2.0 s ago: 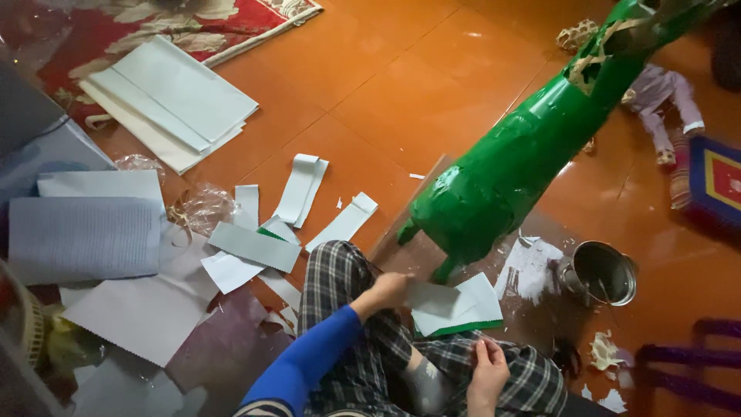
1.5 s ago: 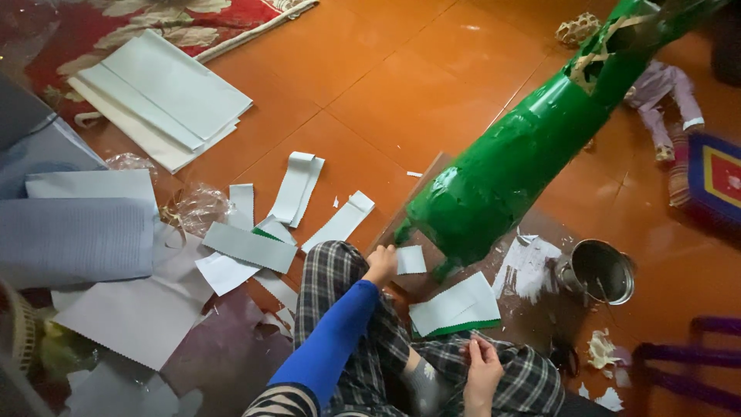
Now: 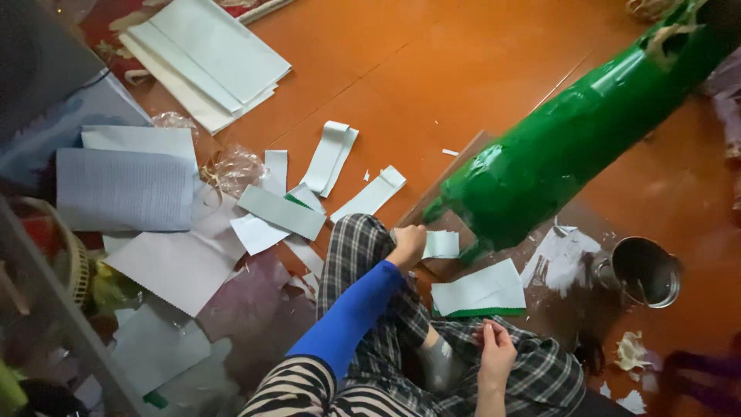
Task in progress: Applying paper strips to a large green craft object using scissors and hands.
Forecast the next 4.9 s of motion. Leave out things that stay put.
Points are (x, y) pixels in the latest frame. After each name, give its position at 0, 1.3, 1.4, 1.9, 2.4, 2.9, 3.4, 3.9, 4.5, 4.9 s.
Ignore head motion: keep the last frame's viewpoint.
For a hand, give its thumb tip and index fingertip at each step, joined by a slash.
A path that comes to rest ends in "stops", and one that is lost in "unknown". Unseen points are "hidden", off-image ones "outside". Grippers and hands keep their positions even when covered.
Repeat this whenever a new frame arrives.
folded bundle of white paper strips: (438, 244) (424, 235) stops
green paper strip with white back: hidden (461, 301) (461, 301) (447, 303) (450, 294) (449, 301) (453, 301) (460, 301) (456, 305) (483, 291)
left hand: (419, 233)/(422, 241) (450, 284)/(452, 286) (452, 285)/(452, 285) (449, 289)/(449, 287) (444, 286)/(454, 280) (445, 292)/(460, 290) (448, 290)/(460, 289) (452, 300)/(461, 291) (446, 299)/(464, 294) (467, 295)/(472, 291)
right hand: (490, 324)/(485, 320) (487, 323)/(481, 319) (487, 323)/(481, 320) (497, 297)/(491, 305) (496, 254)/(516, 241) (464, 247)/(475, 234) (459, 250)/(467, 240) (472, 276)/(480, 273) (473, 313)/(476, 301) (542, 282)/(544, 285)

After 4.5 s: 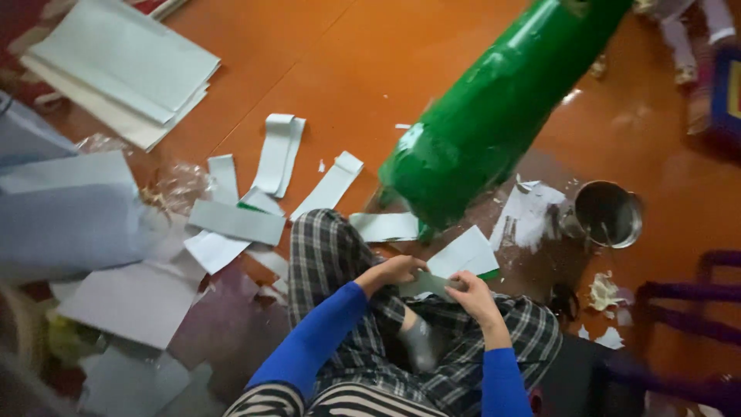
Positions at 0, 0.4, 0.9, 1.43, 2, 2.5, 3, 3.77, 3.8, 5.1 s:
green paper strip with white back: (427, 285) (452, 265) (451, 252) (446, 248) (445, 246) (437, 259) (442, 248) (441, 247) (441, 246) (448, 252)
thin glue spreading stick: hidden hidden (604, 230) (558, 220) (479, 246) (445, 261) (432, 288) (467, 242) (466, 242) hidden
left hand: (417, 280)/(434, 271) (437, 272)/(442, 267) (447, 261)/(442, 260) (440, 259)/(437, 255) (436, 258)/(434, 253) (436, 255)/(434, 255) (432, 251)/(431, 255) (431, 258)/(431, 259) (431, 257)/(431, 259) (437, 248)/(434, 250)
right hand: (443, 290)/(445, 278) (505, 248)/(508, 250) (585, 247)/(587, 248) (548, 239)/(547, 233) (490, 279)/(486, 261) (452, 301)/(453, 278) (441, 333)/(442, 312) (465, 274)/(465, 257) (461, 272)/(461, 255) (463, 261)/(457, 261)

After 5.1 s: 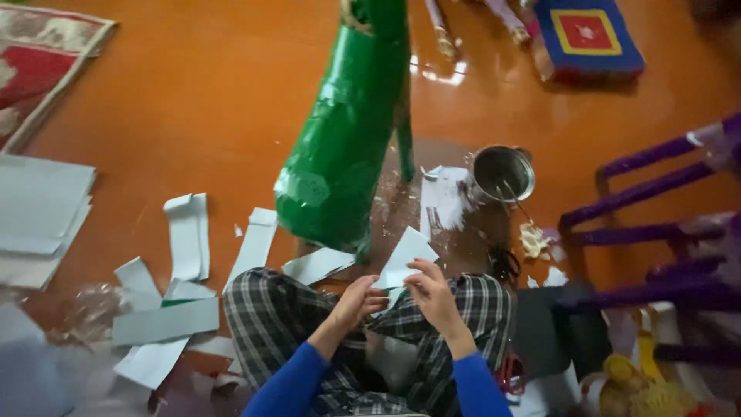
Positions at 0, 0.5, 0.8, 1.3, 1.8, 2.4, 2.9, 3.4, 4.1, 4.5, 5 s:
green paper strip with white back: (394, 278) (382, 248) (377, 89) (374, 29) (384, 17) (387, 30) (370, 20) hidden hidden hidden hidden
left hand: (384, 277)/(384, 279) (355, 238)/(357, 237) (318, 89)/(320, 86) outside/(337, 12) outside/(344, 2) (359, 21)/(365, 14) outside unknown
right hand: (408, 283)/(403, 285) (414, 258)/(412, 250) (439, 73)/(430, 75) (430, 15)/(424, 41) (419, 14)/(410, 5) (418, 25)/(404, 8) (402, 48)/(411, 25) (444, 171)/(450, 158) (418, 259)/(412, 258) (416, 266)/(411, 255) (430, 254)/(424, 246)

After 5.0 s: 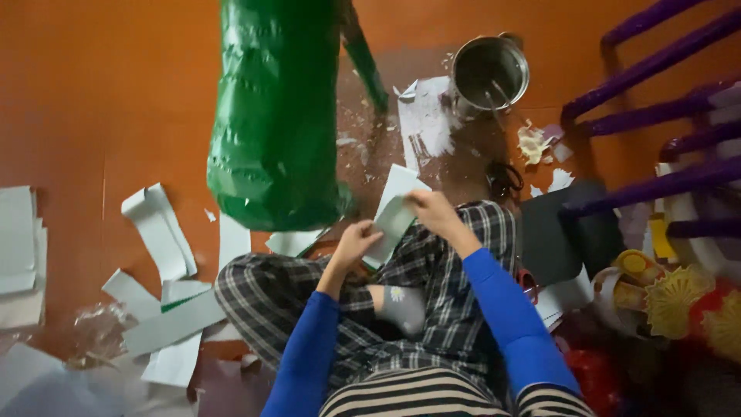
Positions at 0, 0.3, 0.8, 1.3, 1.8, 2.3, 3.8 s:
green paper strip with white back: (391, 222) (391, 213) (387, 209) (393, 212) (395, 215) (392, 209) (387, 206)
thin glue spreading stick: hidden (497, 87) (469, 109) (425, 173) (383, 217) (390, 258) (486, 89)
left hand: (382, 235)/(381, 225) (385, 221)/(383, 213) (384, 211)/(374, 208) (383, 216)/(386, 218) (380, 218)/(380, 210) (374, 212)/(383, 212) (382, 217)/(383, 217)
right hand: (410, 204)/(402, 197) (474, 116)/(476, 117) (467, 139)/(472, 125) (442, 207)/(435, 190) (409, 247)/(401, 229) (420, 293)/(409, 272) (491, 131)/(492, 112)

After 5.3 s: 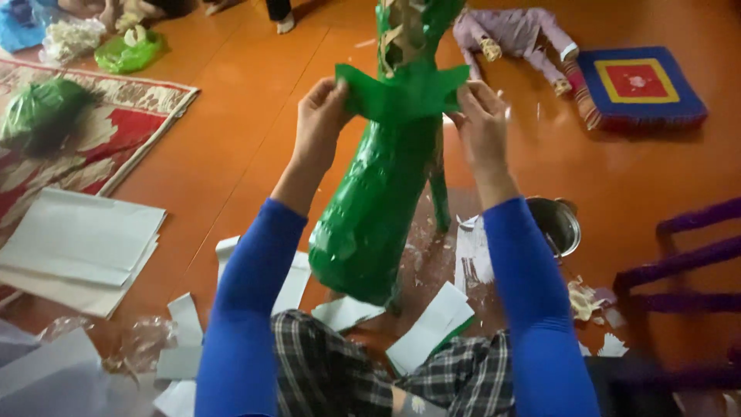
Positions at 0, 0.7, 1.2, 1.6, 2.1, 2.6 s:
green paper strip with white back: (402, 95) (407, 73) (404, 76) (408, 79) (397, 71) (401, 74)
left hand: (344, 86)/(350, 90) (382, 39)/(389, 44) (386, 46)/(388, 50) (398, 48)/(397, 42) (360, 39)/(398, 34) (364, 27)/(401, 31)
right hand: (462, 88)/(459, 99) (446, 59)/(436, 71) (446, 61)/(438, 70) (448, 71)/(443, 67) (424, 82)/(441, 57) (434, 56)/(445, 36)

